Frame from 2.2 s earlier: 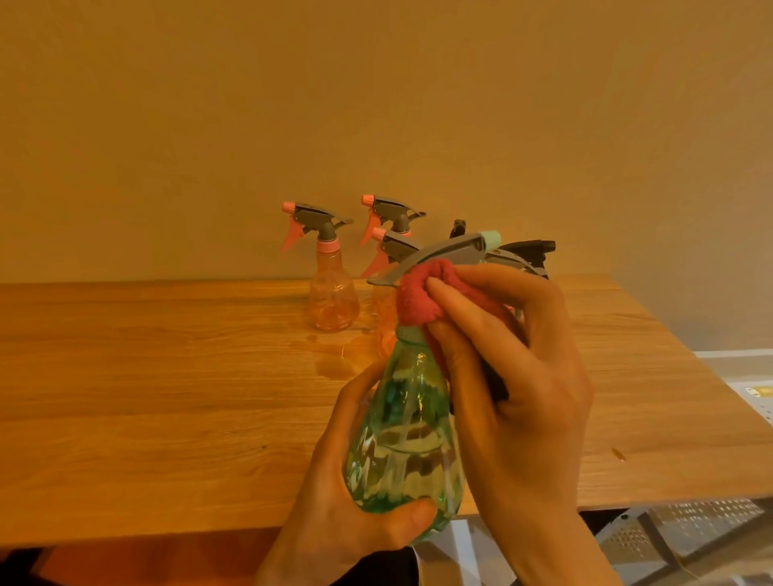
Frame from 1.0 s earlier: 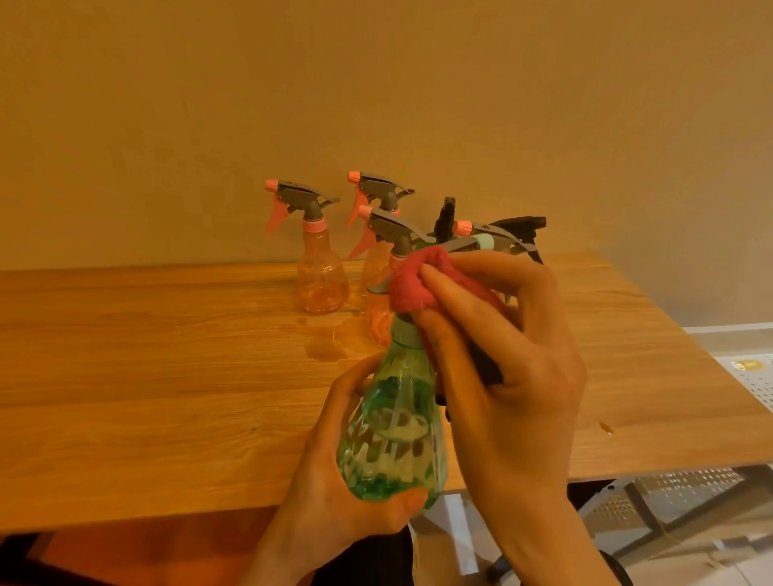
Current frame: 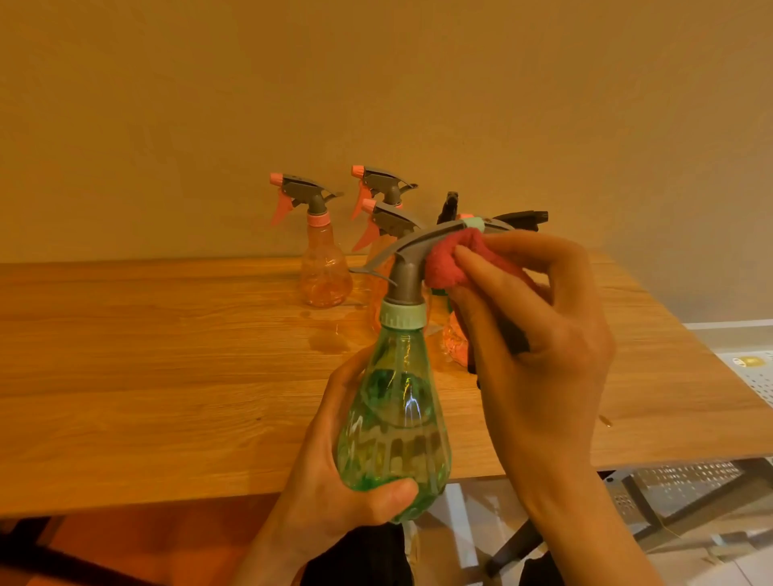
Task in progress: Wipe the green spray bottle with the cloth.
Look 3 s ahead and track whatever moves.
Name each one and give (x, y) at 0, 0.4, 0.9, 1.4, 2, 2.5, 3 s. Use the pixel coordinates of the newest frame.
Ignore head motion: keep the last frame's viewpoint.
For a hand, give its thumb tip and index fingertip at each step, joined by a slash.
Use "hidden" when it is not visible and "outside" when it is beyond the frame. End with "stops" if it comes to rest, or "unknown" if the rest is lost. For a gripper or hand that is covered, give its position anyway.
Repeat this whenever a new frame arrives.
light green spray bottle: (397, 387) (396, 383) (396, 385) (397, 379) (385, 394) stops
red cloth with black trim: (459, 263) (457, 277) (467, 285) (470, 317) (491, 287) (479, 308) (503, 285)
left hand: (418, 486)/(394, 351) (417, 488)/(394, 354) (417, 491)/(403, 358) (429, 472)/(398, 348) (405, 478)/(389, 367) (405, 475)/(384, 368) (407, 472)/(383, 363)
right hand: (456, 284)/(467, 241) (461, 297)/(468, 256) (473, 306)/(474, 263) (469, 317)/(469, 287) (505, 299)/(493, 257) (488, 324)/(483, 277) (504, 292)/(497, 256)

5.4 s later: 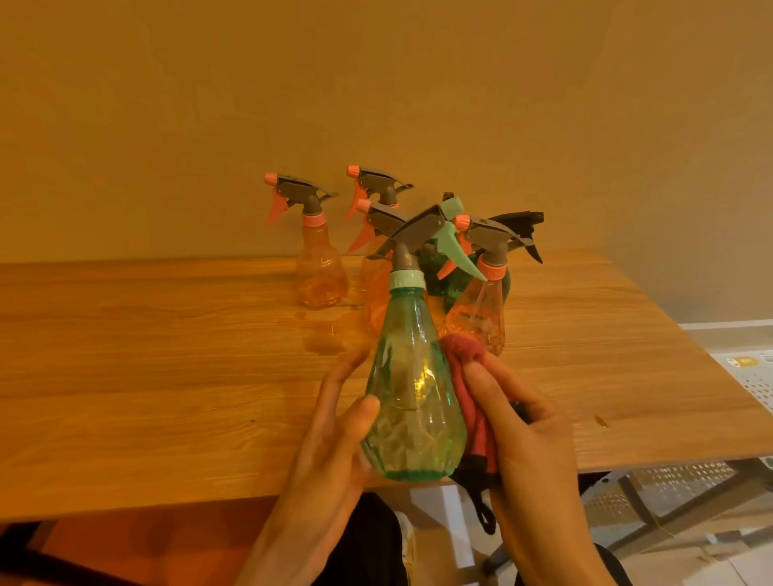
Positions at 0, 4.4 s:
red cloth with black trim: (471, 405) (451, 257)
right hand: (464, 373)/(454, 344) (452, 279)/(456, 231)

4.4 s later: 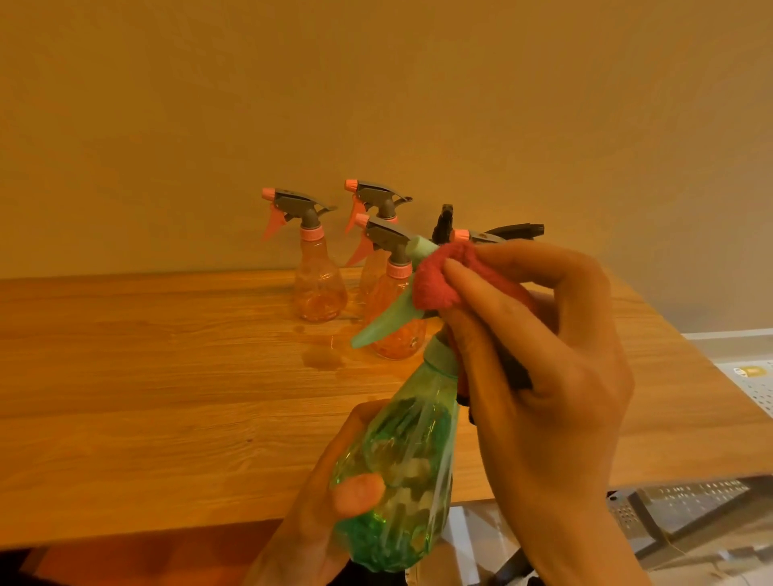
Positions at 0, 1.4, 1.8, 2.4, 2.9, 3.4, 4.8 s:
light green spray bottle: hidden (396, 418) (395, 405) (393, 384) (384, 349) (373, 330) hidden
red cloth with black trim: (449, 278) (467, 298) (444, 307) (414, 337) (398, 435) (418, 423) (477, 458)
right hand: (451, 301)/(455, 252) (467, 314)/(471, 270) (440, 327)/(442, 285) (415, 353)/(409, 311) (393, 450)/(380, 405) (421, 424)/(407, 386) (483, 436)/(493, 390)

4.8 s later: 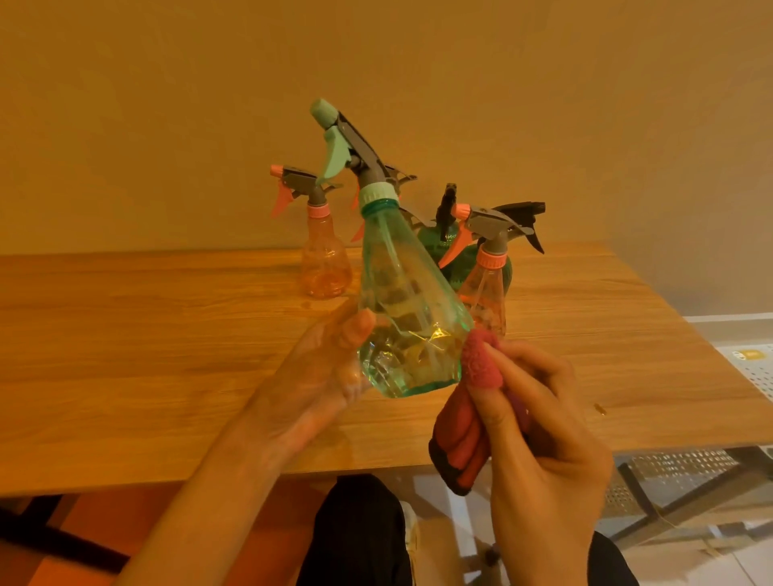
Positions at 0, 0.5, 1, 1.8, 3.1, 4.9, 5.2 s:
light green spray bottle: hidden hidden (389, 270) (394, 268) (386, 264) (602, 244) (672, 228)
red cloth with black trim: (469, 405) (477, 397) (488, 375) (411, 328) (447, 355) (611, 443) (716, 382)
right hand: (475, 387)/(485, 344) (490, 356)/(478, 325) (509, 332)/(506, 304) (415, 333)/(410, 297) (450, 355)/(457, 325) (596, 353)/(561, 337) (741, 345)/(691, 327)

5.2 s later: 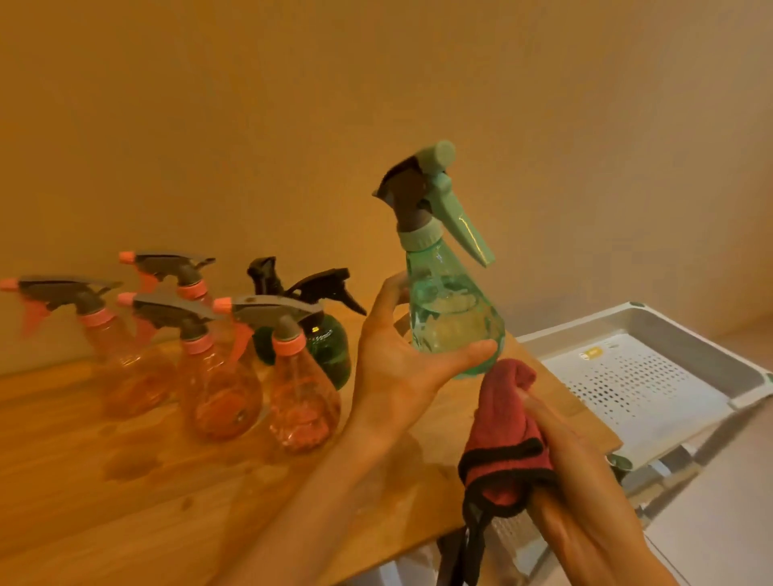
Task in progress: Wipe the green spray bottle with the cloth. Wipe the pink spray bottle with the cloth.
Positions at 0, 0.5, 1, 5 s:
light green spray bottle: (440, 284) (432, 266) (425, 258) (357, 289)
red cloth with black trim: (505, 435) (482, 331) (460, 308) hidden
pink spray bottle: (297, 381) (297, 381) (297, 381) (286, 393)
left hand: (487, 347)/(436, 284) (463, 291)/(420, 260) (448, 279)/(411, 259) (318, 451)/(287, 376)
right hand: (511, 395)/(483, 377) (476, 298)/(463, 293) (452, 286)/(446, 285) unknown

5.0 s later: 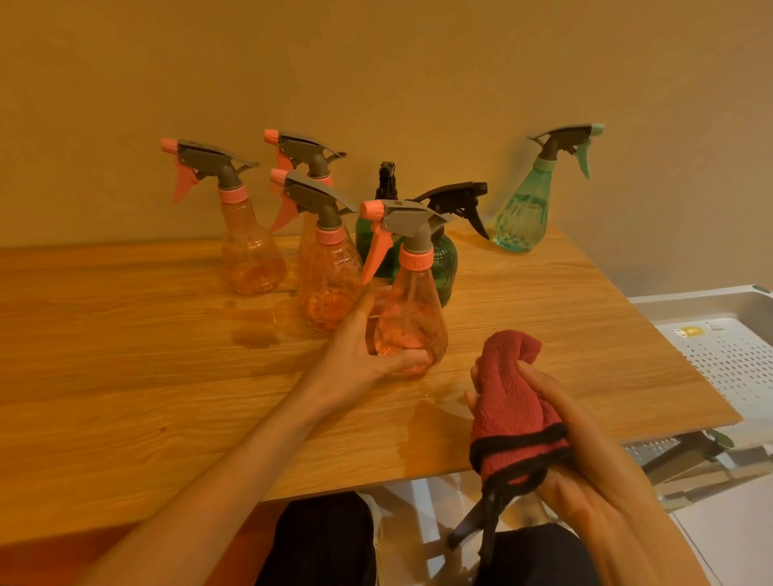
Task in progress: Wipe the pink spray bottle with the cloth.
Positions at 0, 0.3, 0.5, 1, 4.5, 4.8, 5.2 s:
red cloth with black trim: hidden (493, 398) (499, 394) (496, 382) hidden (392, 398) (393, 387)
pink spray bottle: (412, 300) (415, 306) (416, 309) (400, 294) (376, 263) stops
left hand: (436, 360)/(404, 286) (435, 363)/(408, 290) (435, 372)/(404, 291) (427, 363)/(394, 287) (365, 314)/(354, 268) (363, 318)/(348, 271) (356, 308)/(348, 269)

